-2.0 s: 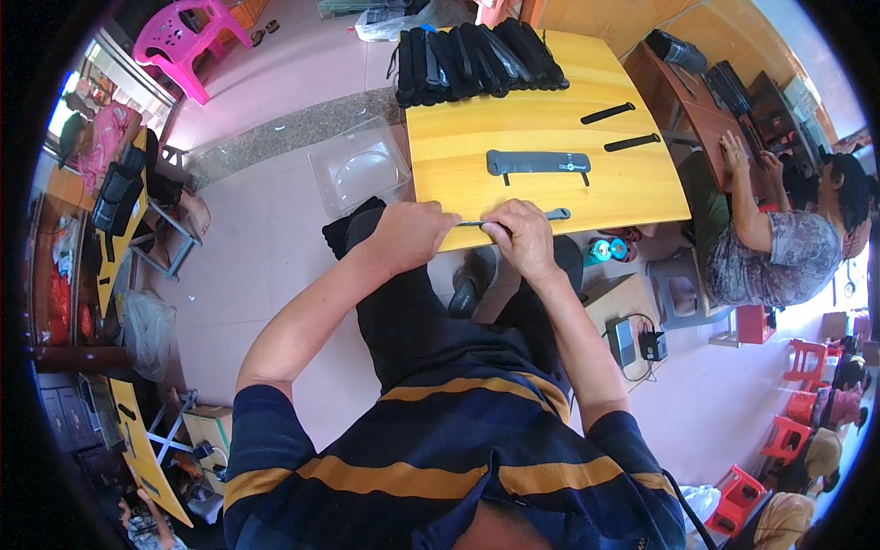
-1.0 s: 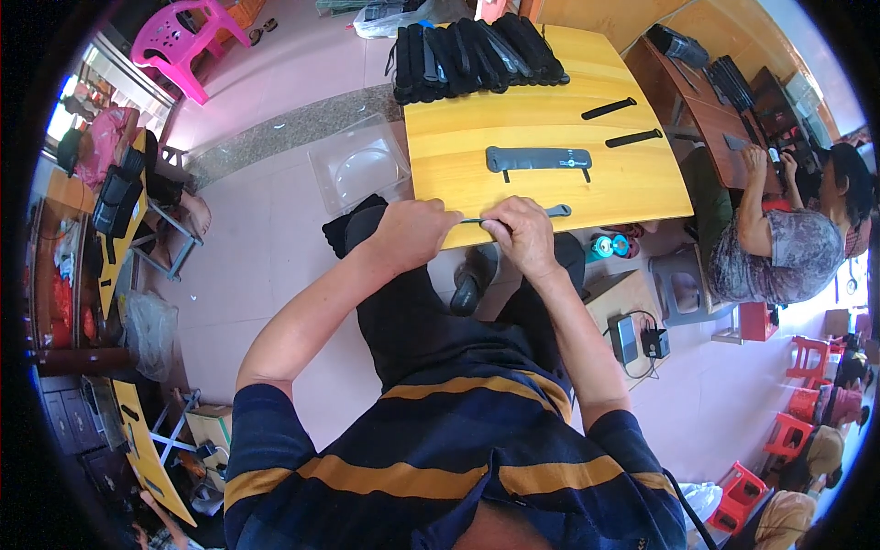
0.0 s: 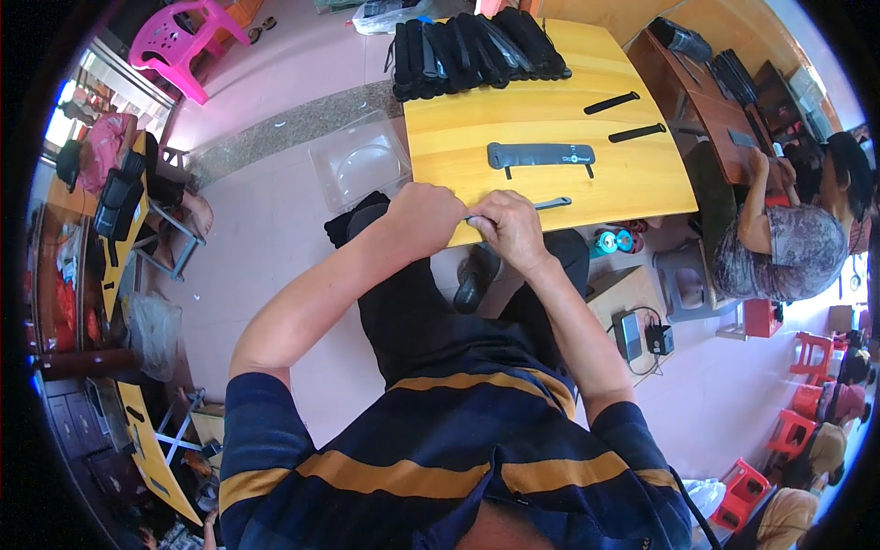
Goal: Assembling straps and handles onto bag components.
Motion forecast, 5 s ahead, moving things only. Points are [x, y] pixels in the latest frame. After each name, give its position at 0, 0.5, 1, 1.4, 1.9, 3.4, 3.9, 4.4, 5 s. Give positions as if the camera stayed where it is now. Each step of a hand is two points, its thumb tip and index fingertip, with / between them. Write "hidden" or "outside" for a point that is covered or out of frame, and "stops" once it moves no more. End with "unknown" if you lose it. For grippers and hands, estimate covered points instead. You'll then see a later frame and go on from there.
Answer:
gray strap with logo and ring end: [517, 209] [521, 208] [530, 206] [526, 181] [564, 211] [568, 196] [556, 196] [564, 195] [578, 205]
left hand: [442, 221]/[445, 220] [449, 222]/[446, 222] [470, 226]/[463, 226] [448, 213]/[453, 205] [487, 236]/[491, 225] [494, 233]/[507, 214] [497, 238]/[507, 229] [497, 238]/[512, 229] [494, 239]/[515, 212]
right hand: [475, 220]/[476, 214] [473, 221]/[477, 217] [478, 216]/[483, 215] [487, 224]/[496, 210] [510, 212]/[499, 215] [510, 214]/[508, 209] [508, 224]/[499, 219] [514, 224]/[509, 218] [516, 222]/[516, 222]

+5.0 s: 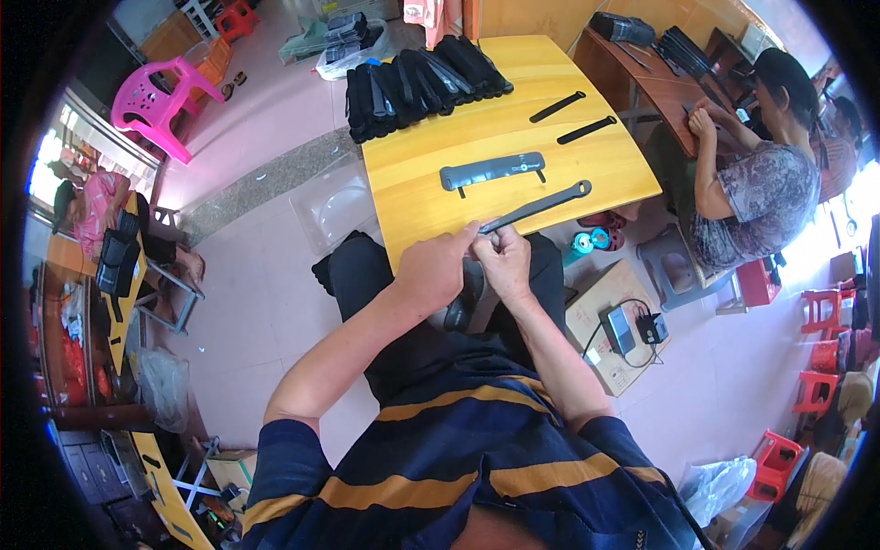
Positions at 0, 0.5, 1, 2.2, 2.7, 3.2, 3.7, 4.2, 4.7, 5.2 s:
gray strap with logo and ring end: [531, 209] [529, 219] [539, 223] [505, 201] [503, 196] [472, 184] [469, 199] [459, 206] [509, 327] [618, 272]
black strap with ring end: hidden hidden hidden hidden hidden hidden hidden hidden [407, 326] [280, 305]
small thin metal tool: hidden hidden hidden hidden hidden hidden [450, 258] [459, 271] [363, 310] hidden
left hand: [455, 255]/[472, 226] [453, 255]/[469, 237] [486, 254]/[476, 246] [452, 248]/[447, 243] [448, 243]/[441, 240] [446, 255]/[443, 252] [457, 262]/[455, 265] [466, 274]/[460, 278] [358, 336]/[329, 333] [255, 347]/[247, 359]
right hand: [476, 236]/[476, 236] [474, 238]/[474, 237] [486, 241]/[481, 231] [463, 245]/[461, 256] [463, 238]/[460, 244] [452, 254]/[446, 261] [466, 258]/[455, 276] [473, 261]/[459, 279] [552, 332]/[574, 339] [645, 299]/[649, 316]

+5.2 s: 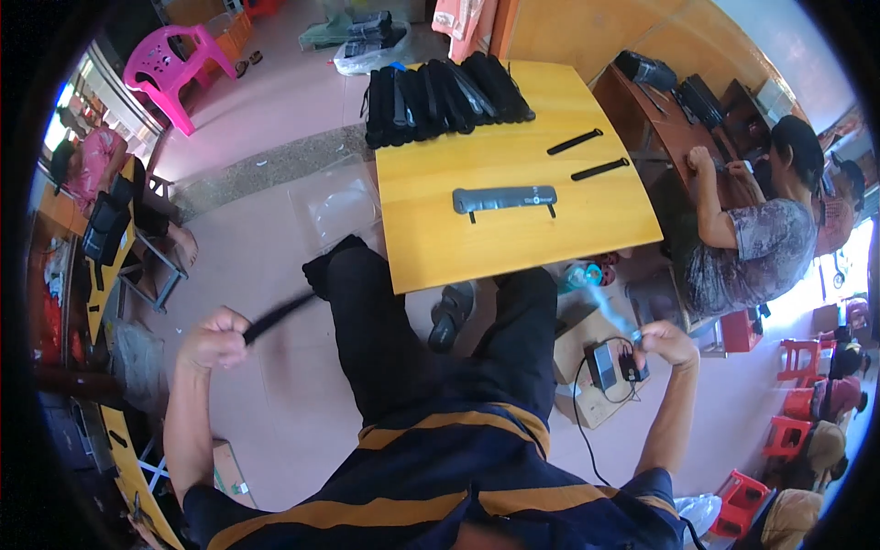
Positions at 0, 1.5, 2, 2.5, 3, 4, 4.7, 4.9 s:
gray strap with logo and ring end: [613, 315] [501, 256] [501, 256] [501, 256] [506, 252] [498, 255] stops
black strap with ring end: [279, 315] [466, 288] [587, 240] [614, 199] stops
small thin metal tool: hidden hidden [464, 302] [427, 281] hidden hidden hidden hidden
left hand: [248, 354]/[236, 364] [453, 316]/[432, 324] [472, 323]/[463, 329] [441, 299]/[438, 294] [456, 288]/[458, 269] [444, 276]/[442, 267] stops
right hand: [637, 345]/[638, 360] [484, 271]/[456, 279] [581, 232]/[571, 229] [617, 206]/[636, 208] [552, 277]/[552, 269] [474, 268]/[475, 262] [470, 272]/[471, 265] unknown

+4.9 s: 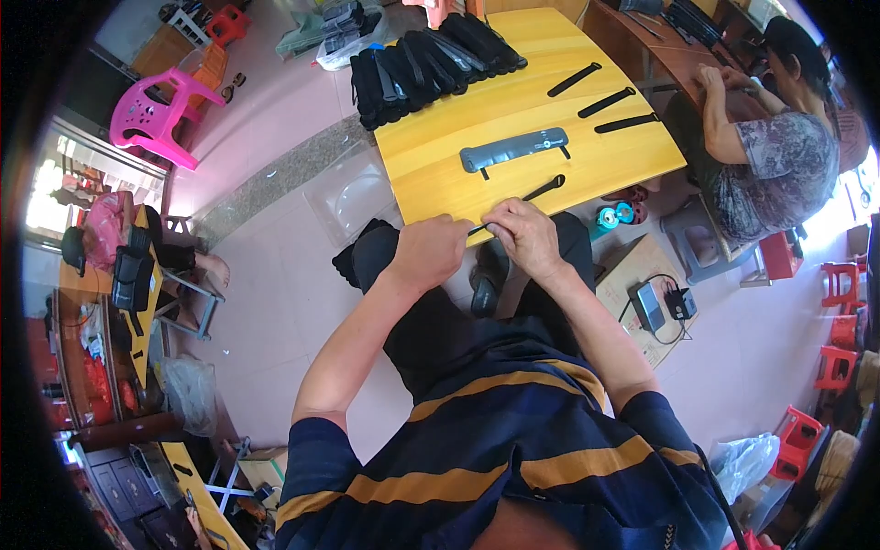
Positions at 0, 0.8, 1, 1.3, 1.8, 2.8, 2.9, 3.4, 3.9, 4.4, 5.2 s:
left hand: [463, 235]/[467, 229] [465, 231]/[459, 236] [464, 233]/[459, 236] [459, 239]/[456, 239] [447, 238]/[446, 234] [437, 233]/[438, 232] [438, 233]/[439, 232] [439, 229]/[456, 221] [437, 232]/[460, 227] [431, 233]/[460, 228] [430, 228]/[448, 228]

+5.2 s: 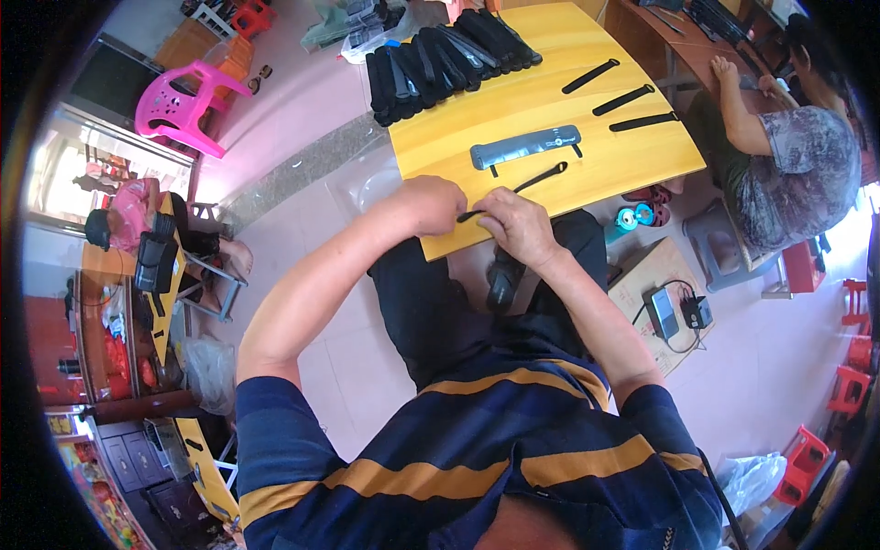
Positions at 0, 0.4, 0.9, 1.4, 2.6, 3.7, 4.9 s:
gray strap with logo and ring end: [514, 192] [509, 186] [509, 183] [508, 182] [506, 156] [507, 167] [513, 177]
left hand: [439, 224]/[458, 224] [441, 223]/[456, 216] [446, 220]/[445, 217] [448, 218]/[456, 216] [480, 226]/[487, 221] [482, 237]/[474, 229] [475, 241]/[470, 241]
right hand: [483, 222]/[481, 212] [473, 217]/[473, 209] [471, 219]/[473, 214] [473, 216]/[473, 212] [493, 220]/[496, 222] [491, 230]/[491, 237] [489, 240]/[496, 246]

